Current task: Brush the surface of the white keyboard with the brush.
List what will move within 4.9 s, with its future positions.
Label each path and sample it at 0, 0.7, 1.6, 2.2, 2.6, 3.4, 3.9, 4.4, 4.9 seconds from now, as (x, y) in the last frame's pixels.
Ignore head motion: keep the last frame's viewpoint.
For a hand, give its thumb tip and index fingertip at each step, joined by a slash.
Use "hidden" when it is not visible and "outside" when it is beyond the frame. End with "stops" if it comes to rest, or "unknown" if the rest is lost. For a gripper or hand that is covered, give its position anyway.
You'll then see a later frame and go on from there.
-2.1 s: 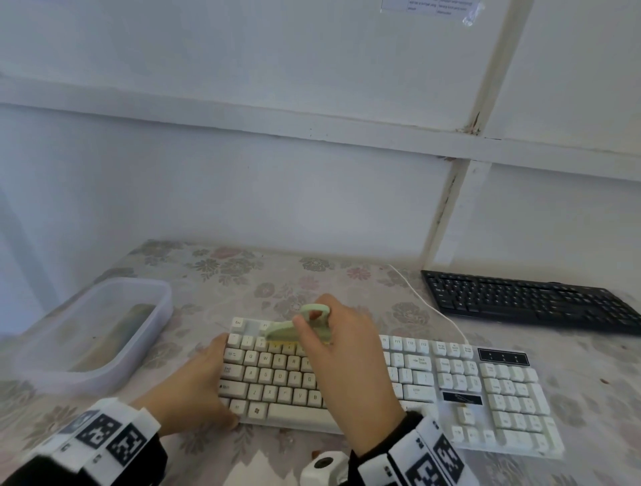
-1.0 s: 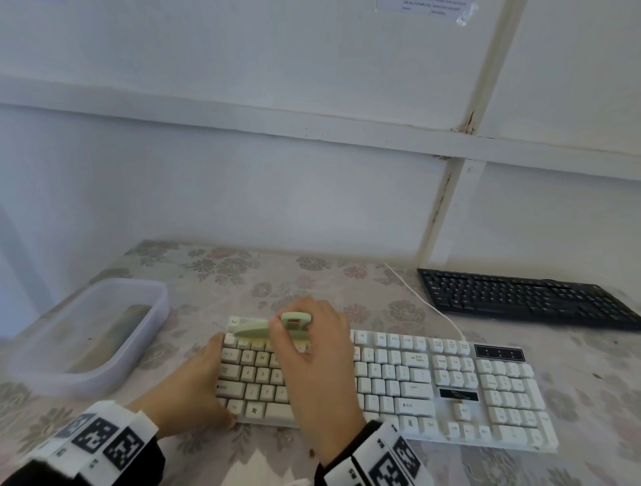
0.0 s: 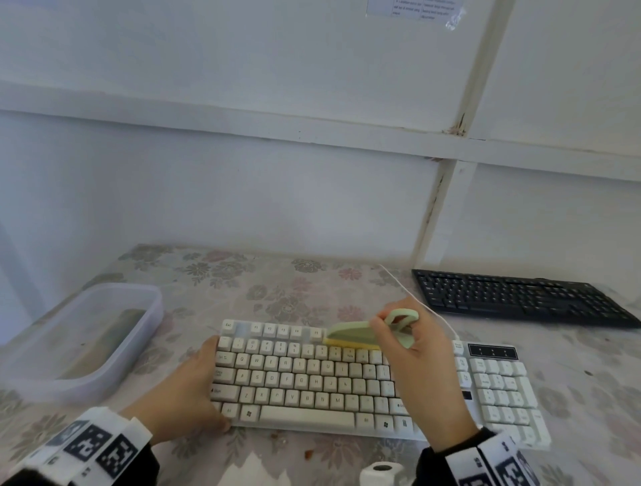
pale green brush with yellow bristles: (368, 334) (412, 333) (446, 336) (486, 337) (512, 343) (339, 330) (255, 343) (264, 344) (280, 344)
right hand: (376, 320)/(379, 332) (419, 316)/(423, 329) (456, 320)/(459, 328) (497, 321)/(501, 330) (528, 326)/(532, 332) (336, 320)/(339, 323) (254, 332)/(257, 328) (263, 341)/(261, 333) (287, 334)/(288, 335)

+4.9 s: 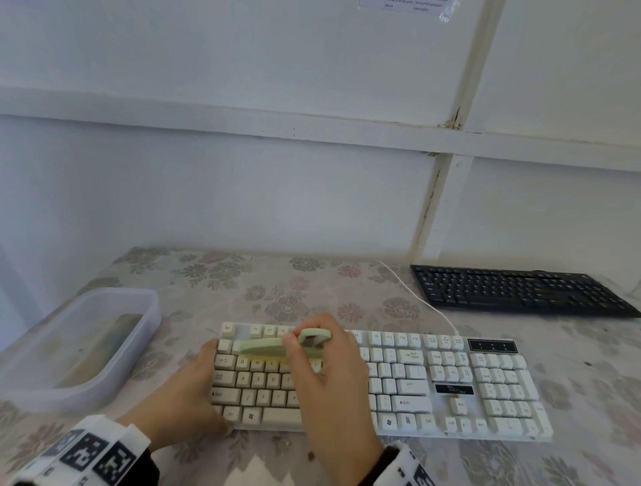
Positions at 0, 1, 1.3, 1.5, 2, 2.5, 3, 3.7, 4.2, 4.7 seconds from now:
pale green brush with yellow bristles: (280, 346) (362, 340) (388, 343) (410, 348) (445, 341) (470, 348) (493, 353) (538, 356) (548, 357) (431, 351)
right hand: (288, 336)/(289, 336) (372, 329)/(372, 335) (393, 335)/(393, 339) (413, 337)/(414, 335) (450, 325)/(452, 329) (480, 332)/(481, 336) (501, 339)/(504, 337) (543, 342)/(548, 340) (559, 335)/(559, 336) (422, 347)/(428, 355)

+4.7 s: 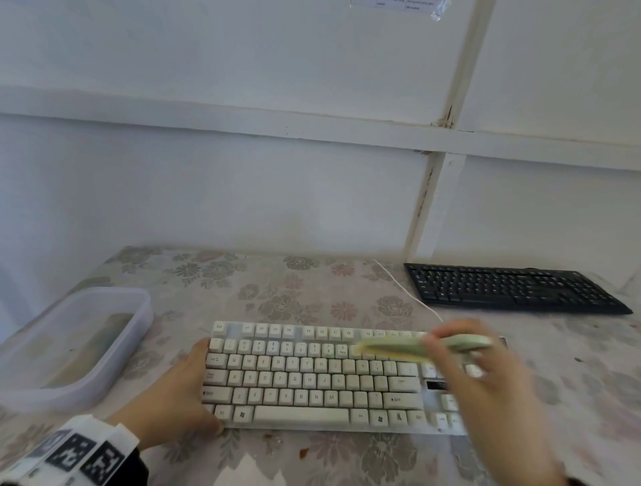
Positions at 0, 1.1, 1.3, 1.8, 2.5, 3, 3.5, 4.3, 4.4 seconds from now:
pale green brush with yellow bristles: (419, 348) (235, 361) (257, 362) (276, 361) (333, 358) (343, 365) (395, 364) (425, 362) (417, 363)
left hand: (244, 423)/(244, 340) (235, 423)/(241, 338) (238, 420)/(242, 344) (233, 422)/(239, 341) (235, 420)/(238, 341) (233, 423)/(238, 341) (230, 424)/(239, 340) (235, 420)/(239, 342) (238, 418)/(240, 343)
right hand: (410, 344)/(416, 352) (232, 365)/(236, 352) (263, 364)/(258, 348) (277, 354)/(278, 350) (331, 345)/(339, 360) (346, 355)/(352, 357) (394, 354)/(402, 352) (430, 348)/(439, 359) (425, 354)/(434, 363)

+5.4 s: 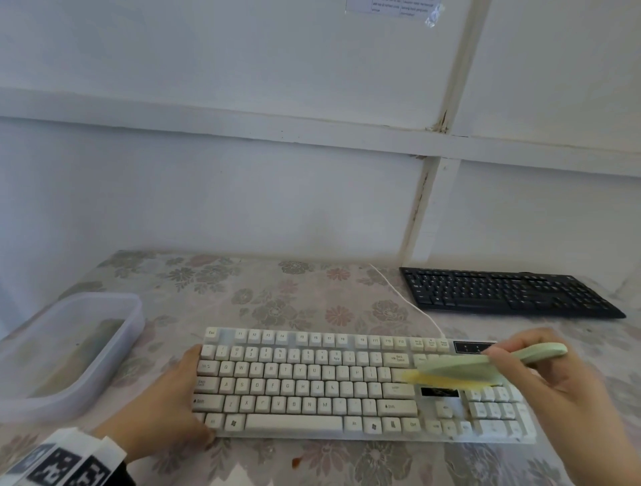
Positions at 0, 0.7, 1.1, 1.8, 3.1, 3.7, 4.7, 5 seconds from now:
pale green brush with yellow bristles: (479, 367) (515, 378) (525, 380) (318, 374) (249, 385) (321, 373) (348, 386) (370, 381)
right hand: (488, 356)/(496, 357) (517, 358)/(527, 359) (532, 362)/(539, 361) (311, 368)/(318, 373) (263, 390)/(256, 367) (320, 360)/(325, 367) (356, 384)/(362, 372) (371, 371)/(381, 368)

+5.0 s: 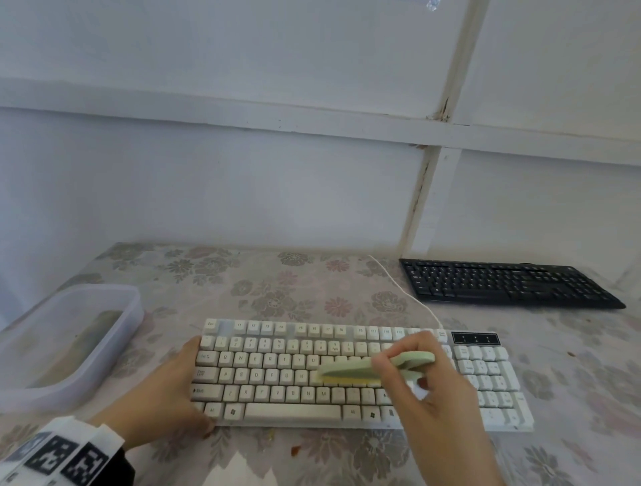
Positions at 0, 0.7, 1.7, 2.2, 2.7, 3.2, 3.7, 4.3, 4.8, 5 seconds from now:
pale green brush with yellow bristles: (369, 370) (407, 371) (473, 380) (521, 372) (526, 379) (538, 385) (574, 384) (227, 398) (262, 384) (222, 404)
left hand: (218, 421)/(230, 340) (224, 417)/(234, 341) (232, 414)/(235, 342) (223, 421)/(233, 346) (223, 424)/(235, 344) (229, 418)/(235, 343) (237, 421)/(237, 345) (244, 409)/(251, 349) (224, 424)/(234, 342) (235, 419)/(238, 341)
right hand: (369, 361)/(380, 358) (404, 368)/(416, 369) (478, 362)/(492, 372) (522, 353)/(537, 362) (528, 362)/(540, 364) (530, 364)/(549, 377) (602, 362)/(593, 372) (228, 407)/(229, 372) (254, 391)/(247, 372) (214, 404)/(229, 388)

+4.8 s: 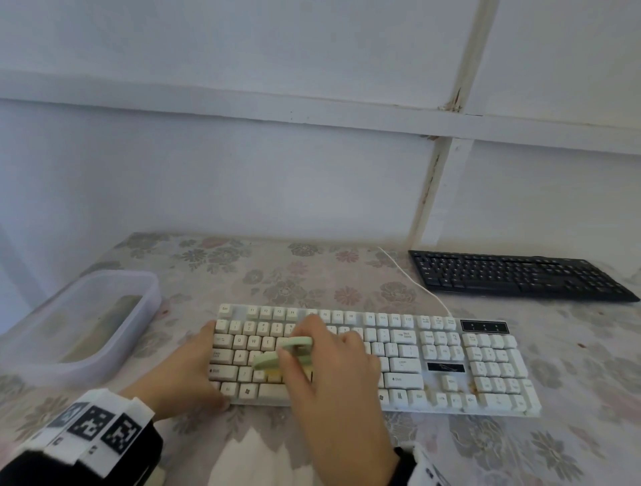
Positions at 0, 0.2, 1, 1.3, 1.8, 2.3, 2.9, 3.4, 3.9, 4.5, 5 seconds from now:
pale green brush with yellow bristles: (277, 359) (240, 376) (289, 369) (333, 371) (336, 370) (377, 371) (431, 368) (461, 361) (502, 373) (548, 374) (542, 384)
right hand: (271, 362)/(263, 349) (234, 375)/(247, 363) (287, 363)/(294, 367) (332, 373)/(336, 345) (338, 363)/(347, 358) (379, 364)/(390, 367) (431, 359)/(446, 366) (467, 351)/(483, 357) (505, 363)/(520, 367) (540, 357)/(558, 359) (545, 386)/(554, 383)

